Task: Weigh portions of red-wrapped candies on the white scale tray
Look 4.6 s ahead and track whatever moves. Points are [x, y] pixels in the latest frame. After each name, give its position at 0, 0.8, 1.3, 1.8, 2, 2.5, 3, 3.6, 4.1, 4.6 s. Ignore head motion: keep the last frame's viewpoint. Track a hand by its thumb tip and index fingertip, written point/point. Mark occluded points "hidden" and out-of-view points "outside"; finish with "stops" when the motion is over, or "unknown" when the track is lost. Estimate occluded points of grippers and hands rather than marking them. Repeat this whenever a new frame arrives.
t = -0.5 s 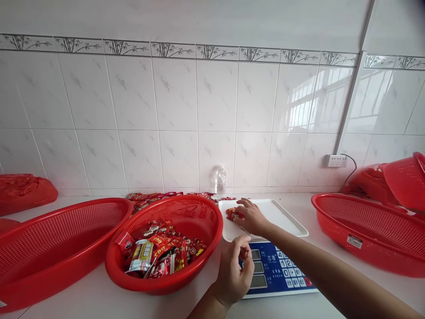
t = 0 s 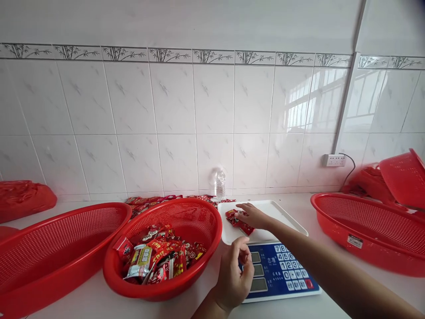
handful of red candy packets: [236, 219] [233, 214] [241, 203] [256, 199] [260, 198] [282, 192] [314, 190] hidden hidden hidden
pair of red candy packets: [264, 222] [264, 222] [264, 222] [264, 222] [264, 222] [264, 222] [264, 222] [264, 222] [255, 222] [227, 212]
left hand: [248, 259]/[250, 242] [249, 260]/[252, 243] [249, 260]/[252, 245] [250, 258]/[253, 244] [249, 257]/[253, 244] [250, 255]/[253, 243] [251, 254]/[254, 242] [252, 255]/[256, 243] [254, 259]/[258, 245] [256, 264]/[261, 249]
right hand: [237, 213]/[237, 206] [232, 222]/[229, 213] [238, 203]/[236, 199] [252, 196]/[251, 192] [257, 193]/[255, 189] [277, 189]/[276, 183] [307, 185]/[309, 180] [327, 204]/[332, 202] [249, 227]/[247, 209] [225, 217]/[224, 215]

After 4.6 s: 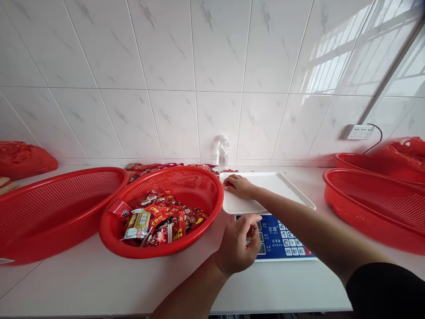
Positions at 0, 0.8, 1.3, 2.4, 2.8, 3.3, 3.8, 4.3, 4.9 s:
pair of red candy packets: [228, 184] [339, 175] hidden hidden hidden hidden hidden hidden hidden
large red and yellow snack packet: hidden hidden hidden hidden hidden [198, 202] [196, 190] [240, 189] [246, 190]
left hand: [255, 234]/[262, 221] [255, 237]/[264, 226] [267, 248]/[277, 236] [196, 231]/[209, 220] [199, 231]/[206, 223] [199, 198]/[196, 199] [199, 182]/[197, 181] [229, 169]/[227, 165] [176, 222]/[188, 211]
right hand: [224, 187]/[223, 184] [324, 170]/[335, 178] [315, 184]/[311, 177] [273, 240]/[270, 237] [270, 238]/[265, 236] [269, 236]/[262, 234] [267, 236]/[261, 233] [266, 236]/[260, 234] [265, 237]/[258, 235]

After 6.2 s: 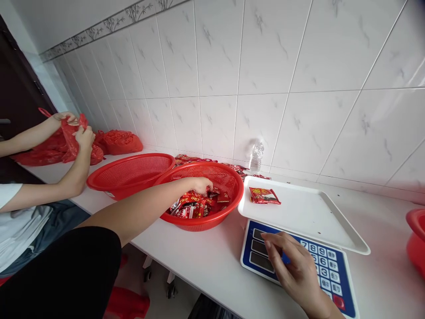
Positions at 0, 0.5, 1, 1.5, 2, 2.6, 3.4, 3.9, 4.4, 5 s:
dark red packet with white logo: [211, 191] [221, 176] [257, 206] [263, 202] stops
yellow and silver snack packet: [173, 201] [173, 201] [172, 201] [171, 202] [186, 193] [250, 186] [287, 205] stops
small bright red candy packet: hidden hidden hidden hidden [198, 195] [262, 196] [305, 222] stops
red, yellow and white candy packet: hidden hidden hidden [185, 192] [201, 178] [255, 169] [248, 161] [217, 172] hidden hidden
left hand: [204, 198]/[211, 193] [223, 177]/[225, 169] [256, 196]/[263, 184] [189, 201]/[186, 194] [206, 185]/[199, 182] [260, 170]/[251, 170] [253, 157]/[246, 157] [222, 177]/[219, 174] [197, 202]/[202, 197] [247, 188]/[246, 180]
right hand: [269, 246]/[262, 241] [269, 245]/[262, 240] [268, 243]/[261, 238] [267, 246]/[260, 240] [268, 245]/[261, 239] [268, 239]/[260, 235] [269, 239]/[261, 235] [266, 228]/[263, 213] [263, 234]/[263, 222] [266, 233]/[260, 226]

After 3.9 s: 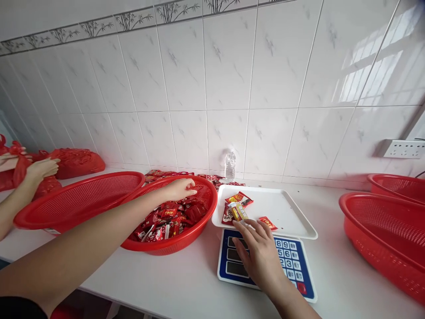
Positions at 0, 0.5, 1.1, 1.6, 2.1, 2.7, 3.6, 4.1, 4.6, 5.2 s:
yellow and silver snack packet: [238, 212] [238, 212] [238, 212] [238, 212] [238, 212] [240, 203] [242, 196] [377, 208] hidden hidden
left hand: [197, 192]/[194, 190] [171, 223]/[177, 217] [220, 201]/[219, 192] [264, 221]/[256, 200] [232, 218]/[232, 200] [226, 228]/[230, 217] [225, 225]/[228, 216] [226, 225]/[229, 216] [226, 221]/[229, 214] [223, 224]/[227, 215]
right hand: [238, 238]/[234, 223] [237, 245]/[235, 232] [238, 242]/[232, 237] [239, 242]/[231, 236] [245, 222]/[248, 206] [234, 212]/[240, 197] [250, 193]/[257, 196] [365, 204]/[381, 211] [399, 223]/[408, 218] [225, 198]/[233, 184]

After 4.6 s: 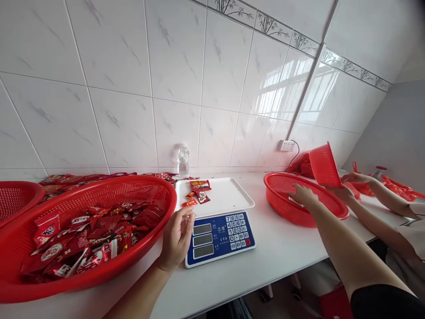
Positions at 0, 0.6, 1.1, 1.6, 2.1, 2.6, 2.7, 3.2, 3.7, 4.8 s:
large red and yellow snack packet: [200, 185] [200, 185] [198, 189] [195, 193] hidden hidden hidden hidden hidden hidden
small bright red candy packet: [189, 203] [189, 203] [189, 203] [189, 203] [189, 204] [194, 197] [205, 189] [295, 184] hidden hidden
left hand: [192, 217]/[194, 210] [189, 221]/[192, 212] [192, 223]/[194, 213] [189, 221]/[192, 214] [189, 222]/[193, 214] [189, 222]/[193, 218] [189, 222]/[193, 219] [190, 223]/[194, 219] [191, 225]/[195, 223] [162, 211]/[175, 199]
right hand: [289, 190]/[291, 186] [185, 197]/[190, 183] [187, 199]/[189, 197] [195, 193]/[197, 188] [190, 212]/[186, 201] [194, 202]/[194, 197] [205, 194]/[206, 192] [293, 180]/[296, 185] [276, 180]/[277, 182] [220, 219]/[218, 210]

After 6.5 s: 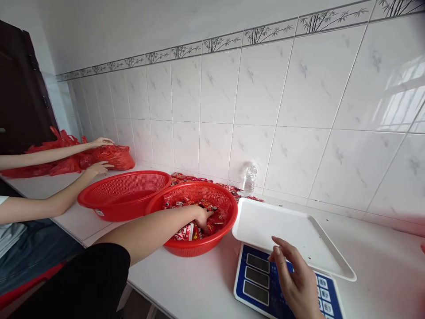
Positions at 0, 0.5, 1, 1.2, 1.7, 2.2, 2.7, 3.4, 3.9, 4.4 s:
dark red packet with white logo: hidden hidden hidden hidden [207, 208] [264, 231] [267, 231] [267, 231] hidden hidden
large red snack packet with cartoon print: hidden hidden hidden hidden hidden hidden hidden [217, 189] [266, 228] [268, 234]
left hand: [211, 235]/[216, 214] [209, 238]/[215, 215] [207, 235]/[214, 222] [205, 231]/[211, 224] [213, 203]/[215, 203] [249, 195]/[247, 201] unknown
right hand: [276, 253]/[272, 240] [276, 252]/[270, 241] [275, 251]/[269, 242] [274, 250]/[268, 242] [274, 250]/[268, 243] [274, 249]/[267, 242] [275, 248]/[267, 241] [277, 246]/[269, 239] stops

